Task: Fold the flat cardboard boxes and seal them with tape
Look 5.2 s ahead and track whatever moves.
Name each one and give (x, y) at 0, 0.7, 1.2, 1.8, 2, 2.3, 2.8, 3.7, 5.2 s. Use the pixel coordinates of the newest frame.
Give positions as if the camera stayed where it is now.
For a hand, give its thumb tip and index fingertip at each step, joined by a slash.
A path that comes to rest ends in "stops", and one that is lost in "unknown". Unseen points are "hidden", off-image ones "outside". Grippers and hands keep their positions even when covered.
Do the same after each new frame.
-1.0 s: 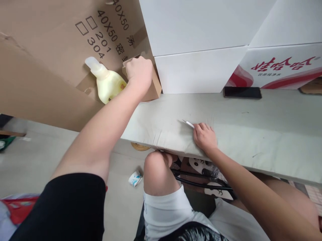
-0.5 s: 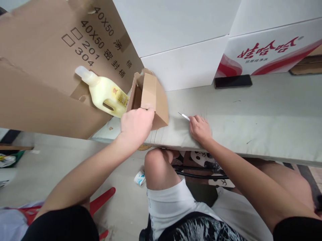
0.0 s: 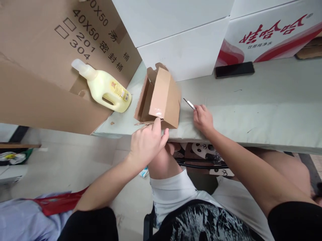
small brown cardboard box: (160, 98) (161, 98) (180, 97) (218, 105) (217, 105) (218, 105) (218, 110) (211, 111) (214, 108)
white utility knife: (192, 106) (194, 103) (216, 100) (252, 104) (277, 100) (270, 109) (264, 126) (238, 135) (240, 141)
left hand: (162, 130)/(159, 120) (141, 96)/(141, 88) (168, 104)/(168, 80) (203, 115)/(204, 88) (199, 115)/(195, 91) (204, 92)/(207, 61) (204, 92)/(211, 83) (211, 96)/(215, 97) (218, 142)/(226, 122)
right hand: (195, 110)/(192, 107) (197, 109)/(194, 106) (204, 109)/(207, 104) (224, 127)/(241, 103) (243, 124)/(255, 102) (245, 125)/(252, 112) (261, 128)/(256, 124) (231, 131)/(230, 125) (220, 139)/(221, 128)

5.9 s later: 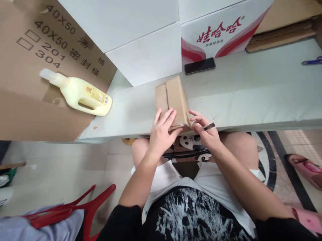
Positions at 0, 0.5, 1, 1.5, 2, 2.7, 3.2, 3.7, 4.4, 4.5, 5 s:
small brown cardboard box: (172, 102) (162, 99) (184, 103) (186, 104) (186, 104) (187, 104) (190, 105) (192, 107) (192, 106) (192, 107) (190, 107)
white utility knife: (209, 127) (210, 122) (207, 119) (205, 115) (203, 114) (209, 114) (222, 114) (240, 119) (240, 112) (241, 109) (211, 91)
left hand: (181, 128)/(177, 111) (137, 113)/(148, 109) (170, 127)/(175, 126) (181, 136)/(185, 137) (177, 112)/(174, 113) (200, 122)/(192, 103) (177, 128)/(187, 108) (182, 131)/(190, 112) (184, 128)/(191, 111) stops
right hand: (193, 124)/(188, 123) (197, 121)/(193, 115) unknown

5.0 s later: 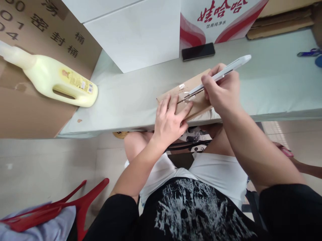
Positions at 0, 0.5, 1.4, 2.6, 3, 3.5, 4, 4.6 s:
right hand: (198, 71)/(209, 83) (194, 76)/(204, 87) (194, 77)/(203, 87) (192, 80)/(204, 88) (195, 78)/(205, 87) (197, 77)/(206, 87) (201, 76)/(206, 87) (203, 76)/(206, 85)

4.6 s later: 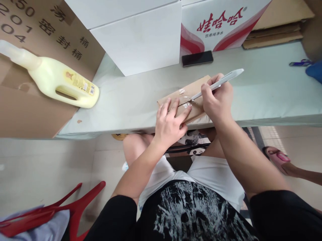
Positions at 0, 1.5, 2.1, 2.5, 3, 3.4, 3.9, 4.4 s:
small brown cardboard box: (187, 101) (188, 101) (191, 101) (191, 101) (171, 97) (152, 103) (167, 109) (164, 108)
white utility knife: (216, 85) (252, 81) (227, 103) (225, 102) stops
left hand: (182, 123)/(188, 108) (182, 123)/(188, 108) (180, 122)/(188, 107) (180, 122)/(188, 107) (154, 124)/(143, 101) (137, 126)/(133, 107) (148, 122)/(141, 115) (112, 144)/(130, 124)
right hand: (202, 82)/(204, 90) (232, 77)/(238, 84) (225, 109)/(223, 101) (216, 107)/(217, 95) (197, 114)/(196, 92) (178, 130)/(174, 103) (187, 114)/(190, 106) (199, 135)/(197, 130)

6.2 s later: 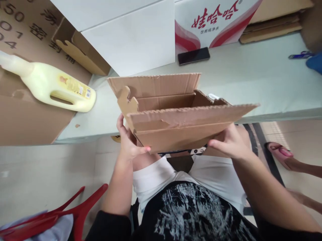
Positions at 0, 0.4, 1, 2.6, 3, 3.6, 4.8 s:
small brown cardboard box: (174, 117) (164, 126) (179, 111) outside (270, 5) stops
small brown cardboard box: (83, 50) (83, 50) (83, 50) (83, 50) (83, 50) (83, 50) (87, 66)
right hand: (208, 142)/(209, 105) (245, 145)/(212, 119) (207, 130)/(202, 126) (311, 9)/(289, 15) unknown

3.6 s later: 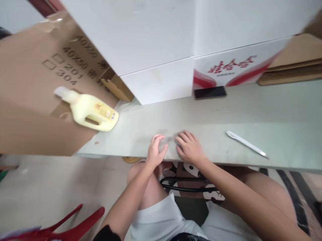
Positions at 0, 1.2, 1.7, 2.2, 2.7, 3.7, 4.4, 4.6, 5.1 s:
small brown cardboard box: (117, 86) (121, 98) (145, 122) (170, 126) (179, 122) (184, 131) (180, 131) (179, 132) (176, 134)
left hand: (166, 143)/(166, 138) (124, 100)/(123, 94) (160, 138)/(165, 134) (176, 148)/(194, 140) (164, 123)/(163, 110) (171, 108)/(174, 104) (174, 105)/(174, 99) (171, 109)/(174, 104) (181, 158)/(178, 135)
right hand: (179, 144)/(177, 138) (179, 146)/(177, 141) (180, 146)/(177, 140) (210, 146)/(208, 131) (198, 143)/(203, 119) (203, 150)/(199, 136) (188, 154)/(185, 137) (182, 160)/(180, 143) (191, 154)/(182, 144)

